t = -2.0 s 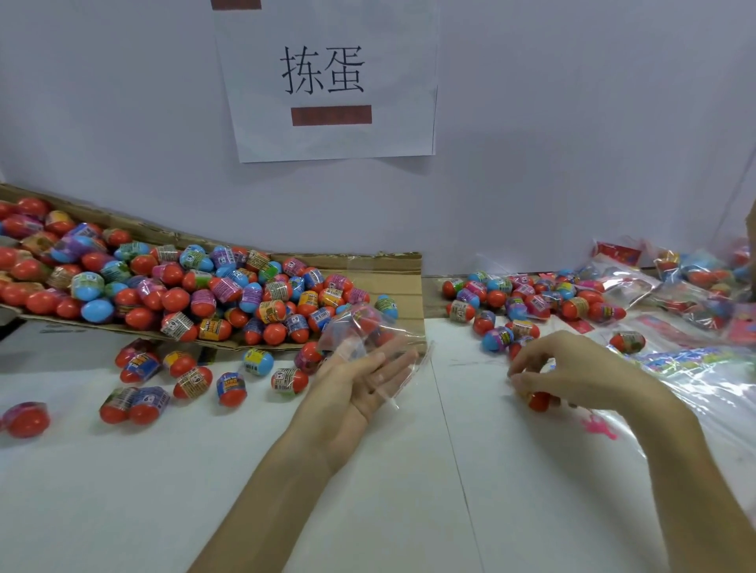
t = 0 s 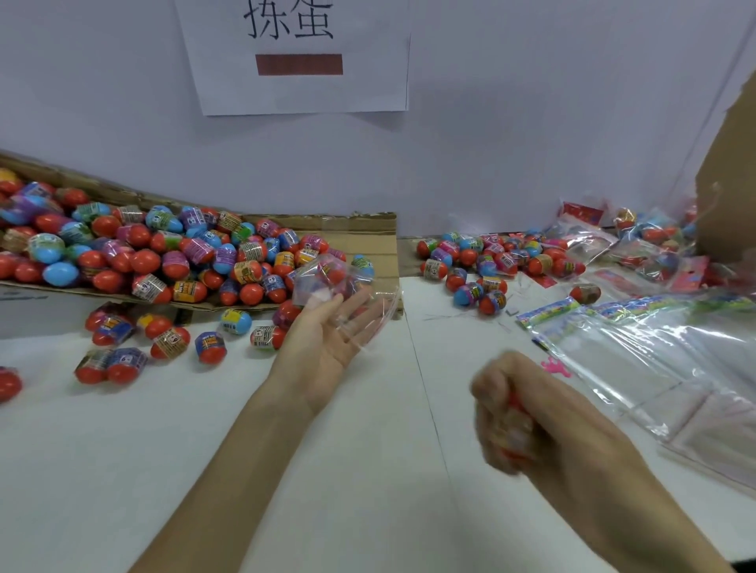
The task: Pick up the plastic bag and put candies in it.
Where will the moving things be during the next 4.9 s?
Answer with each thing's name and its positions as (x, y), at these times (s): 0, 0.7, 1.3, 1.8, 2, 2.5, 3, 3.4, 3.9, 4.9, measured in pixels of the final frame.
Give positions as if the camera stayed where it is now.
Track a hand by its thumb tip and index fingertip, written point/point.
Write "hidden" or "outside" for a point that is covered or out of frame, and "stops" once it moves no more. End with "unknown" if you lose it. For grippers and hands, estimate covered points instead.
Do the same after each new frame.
clear plastic bag with colorful header: (340, 295) (335, 298) (341, 299) (345, 300) (344, 301) (302, 296) (315, 295) (322, 296) (326, 297) hidden
red candy egg with orange label: (515, 431) (383, 307) (352, 313) (341, 287) (333, 286) (282, 286) (296, 285) (306, 287) (309, 289) hidden
red candy egg with pink label: (286, 314) (286, 314) (286, 314) (286, 314) (286, 314) (286, 314) (370, 333) (417, 279) (369, 332) hidden
left hand: (344, 296)/(339, 283) (321, 287)/(352, 278) (333, 290)/(376, 293) (351, 296)/(382, 291) (333, 278)/(373, 287) (301, 278)/(325, 274) (313, 283)/(336, 284) (323, 284)/(346, 285) (318, 282)/(359, 286) unknown
right hand: (522, 375)/(474, 402) (382, 314)/(383, 297) (371, 322)/(364, 310) (379, 336)/(346, 302) (383, 334)/(339, 298) (371, 336)/(365, 284) (368, 342)/(364, 325) (426, 265)/(415, 274) (382, 334)/(362, 314) unknown

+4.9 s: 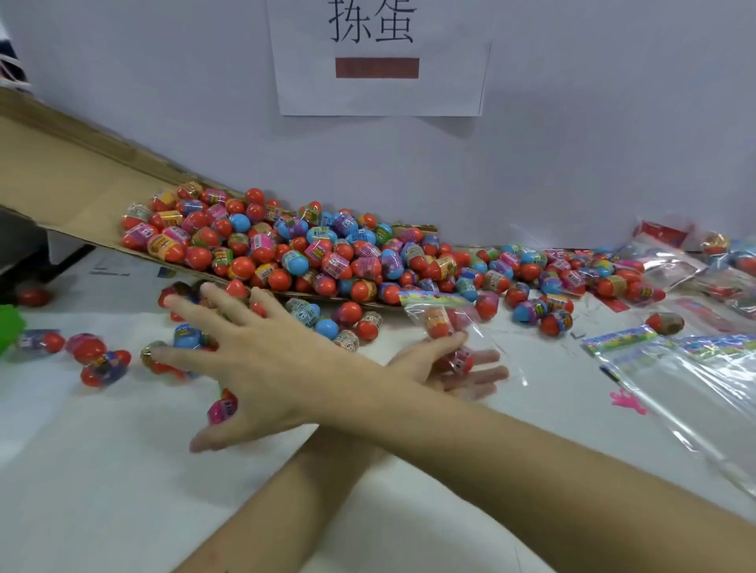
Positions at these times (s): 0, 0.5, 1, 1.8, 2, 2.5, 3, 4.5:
clear plastic bag with colorful header: hidden hidden (523, 458) (434, 320) (426, 310) (409, 303) (417, 307) (416, 300)
red candy egg with orange label: hidden hidden (537, 425) (419, 298) (405, 292) (388, 289) (401, 293) (388, 288)
red candy egg with pink label: hidden hidden (481, 459) (445, 348) (439, 336) (424, 321) (432, 324) (415, 306)
red candy egg with green label: hidden hidden hidden (547, 235) (502, 271) (463, 315) (450, 309) (428, 288)
red candy egg with magenta wrapper: hidden hidden (590, 380) (603, 432) stops

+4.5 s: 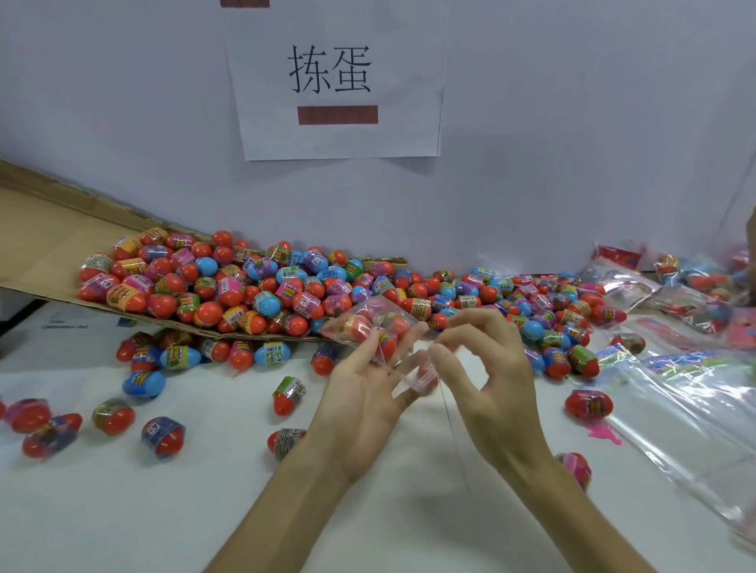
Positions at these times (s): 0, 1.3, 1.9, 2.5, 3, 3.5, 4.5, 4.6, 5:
clear plastic bag with colorful header: (384, 340) (430, 350) (453, 368) (447, 365) (447, 365) (428, 367) (382, 358) (381, 358) (404, 377)
red candy egg with orange label: (357, 328) (434, 376) (476, 400) (478, 390) (477, 386) (452, 393) (409, 369) (410, 373) (425, 397)
red candy egg with pink label: (384, 346) (401, 349) (441, 407) (439, 392) (437, 389) (413, 402) (371, 387) (372, 390) (386, 406)
red candy egg with green label: (397, 326) (442, 322) (430, 362) (429, 356) (427, 355) (400, 370) (356, 349) (357, 352) (380, 367)
left hand: (375, 329)/(411, 326) (379, 316)/(425, 327) (442, 365)/(449, 346) (465, 408)/(455, 357) (462, 396)/(450, 348) (412, 352)/(424, 347) (356, 326)/(366, 321) (352, 320)/(369, 322) (382, 328)/(392, 324)
right hand: (432, 343)/(429, 351) (497, 334)/(495, 330) (496, 313)/(493, 282) (457, 328)/(459, 337) (450, 338)/(455, 341) (436, 340)/(438, 349) (425, 354)/(420, 354) (425, 356)/(420, 356) (428, 341)/(431, 337)

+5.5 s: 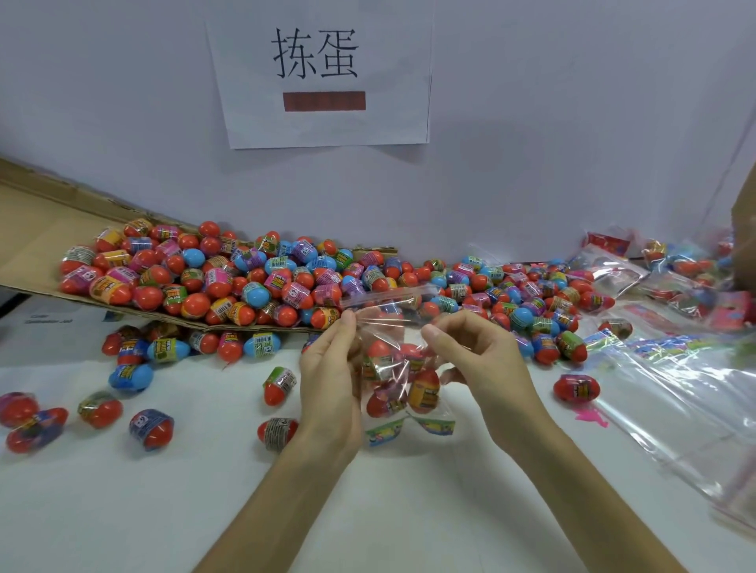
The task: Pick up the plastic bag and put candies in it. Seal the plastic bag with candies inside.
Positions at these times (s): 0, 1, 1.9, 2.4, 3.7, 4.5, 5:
clear plastic bag with colorful header: (398, 369) (435, 421) (442, 428) (396, 392) (390, 383) (399, 353) (397, 352)
red candy egg with orange label: (423, 391) (456, 432) (463, 441) (416, 411) (411, 401) (423, 370) (421, 365)
red candy egg with pink label: (386, 399) (428, 445) (430, 454) (382, 419) (375, 409) (384, 376) (384, 372)
red candy egg with green label: (378, 360) (423, 397) (431, 407) (382, 379) (371, 370) (383, 339) (378, 336)
left hand: (348, 311)/(376, 309) (409, 340)/(429, 341) (419, 350)/(436, 353) (358, 321)/(380, 326) (345, 314)/(368, 316) (366, 322)/(369, 318) (357, 313)/(364, 316)
right hand: (424, 327)/(426, 336) (416, 337)/(409, 319) (437, 322)/(434, 324) (514, 297)/(514, 292) (419, 324)/(411, 325) (424, 324)/(417, 318) (428, 320)/(420, 313)

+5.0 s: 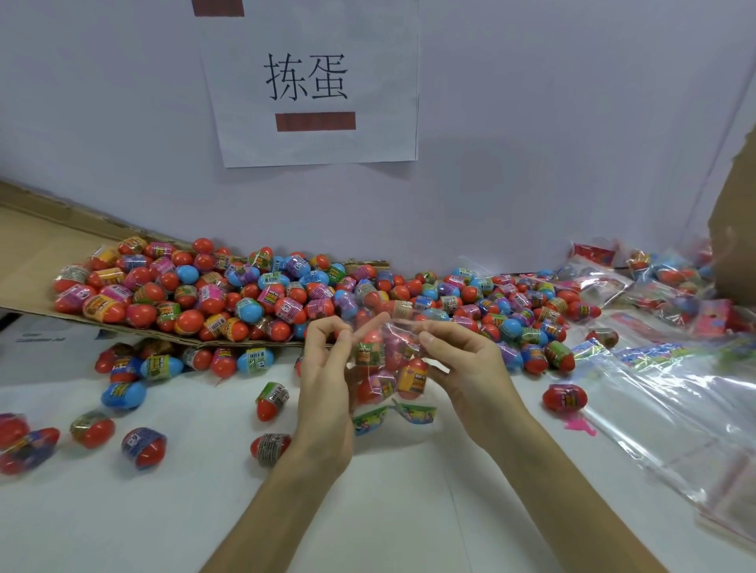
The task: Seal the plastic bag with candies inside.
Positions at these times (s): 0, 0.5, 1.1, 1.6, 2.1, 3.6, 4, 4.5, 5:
clear plastic bag with colorful header: (389, 366) (391, 373) (400, 385) (402, 388) (395, 387) (375, 335) (383, 366) (384, 371) (381, 385)
red candy egg with orange label: (412, 378) (413, 381) (423, 387) (428, 393) (422, 388) (394, 355) (380, 388) (376, 399) (366, 404)
red candy egg with pink label: (376, 386) (377, 390) (383, 397) (386, 404) (376, 396) hidden hidden hidden hidden
left hand: (349, 328)/(355, 331) (352, 327)/(360, 332) (353, 329)/(365, 329) (362, 330)/(368, 339) (350, 331)/(364, 331) (380, 332)/(365, 302) (374, 329)/(392, 326) (392, 350)/(394, 344) (392, 352)/(401, 358)
right hand: (418, 334)/(410, 327) (415, 340)/(403, 334) (422, 341)/(427, 348) (422, 351)/(437, 359) (417, 361)/(434, 371) (413, 335)/(433, 316) (414, 338)/(407, 310) (410, 342)/(409, 341) (421, 354)/(416, 355)

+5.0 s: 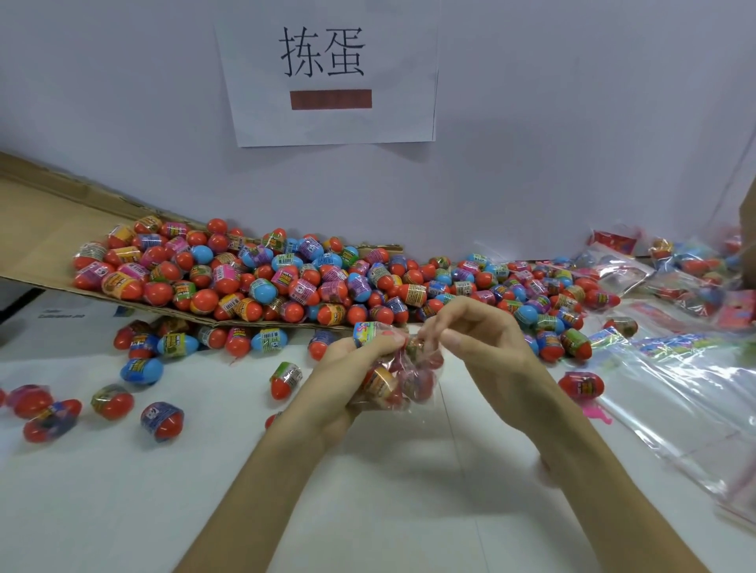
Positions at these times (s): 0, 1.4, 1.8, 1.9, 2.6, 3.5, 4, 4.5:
clear plastic bag with colorful header: (396, 366) (408, 361) (410, 376) (408, 377) (376, 349) (412, 347) (402, 350) (414, 349)
red candy egg with orange label: (380, 385) (404, 393) (404, 401) (401, 401) (390, 368) (436, 358) (427, 363) (443, 363)
red candy egg with pink label: hidden hidden hidden hidden hidden (388, 363) (385, 371) (402, 375)
left hand: (407, 334)/(415, 341) (421, 337)/(427, 328) (415, 338)/(422, 348) (406, 339)/(415, 346) (380, 308)/(374, 313) (399, 314)/(400, 305) (386, 313)/(395, 309) (385, 306)/(414, 302)
right hand: (437, 335)/(432, 337) (415, 329)/(417, 333) (410, 345)/(414, 339) (405, 346)/(414, 337) (411, 344)/(410, 340) (431, 319)/(430, 309) (423, 314)/(415, 311) (431, 307)/(420, 300)

